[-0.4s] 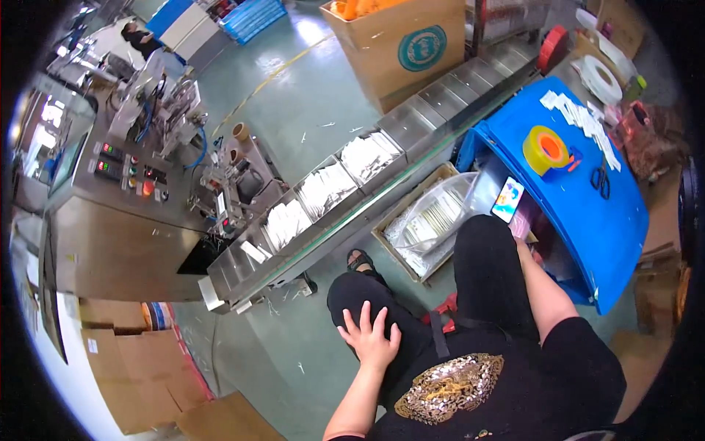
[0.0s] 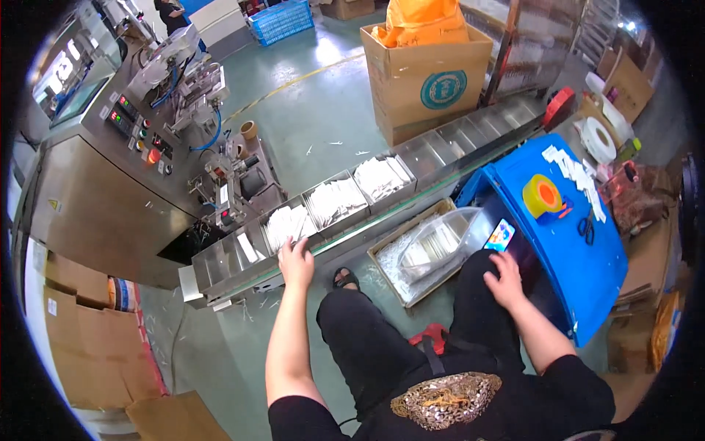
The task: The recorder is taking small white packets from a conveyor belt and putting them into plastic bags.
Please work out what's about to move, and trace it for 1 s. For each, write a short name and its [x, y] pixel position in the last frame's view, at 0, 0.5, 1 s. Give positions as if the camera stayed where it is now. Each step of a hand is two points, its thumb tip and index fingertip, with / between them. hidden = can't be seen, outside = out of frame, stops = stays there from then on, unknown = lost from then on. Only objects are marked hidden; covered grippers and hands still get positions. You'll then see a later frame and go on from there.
left hand: [309, 253]/[306, 241] [308, 224]/[298, 214] [322, 239]/[312, 225]

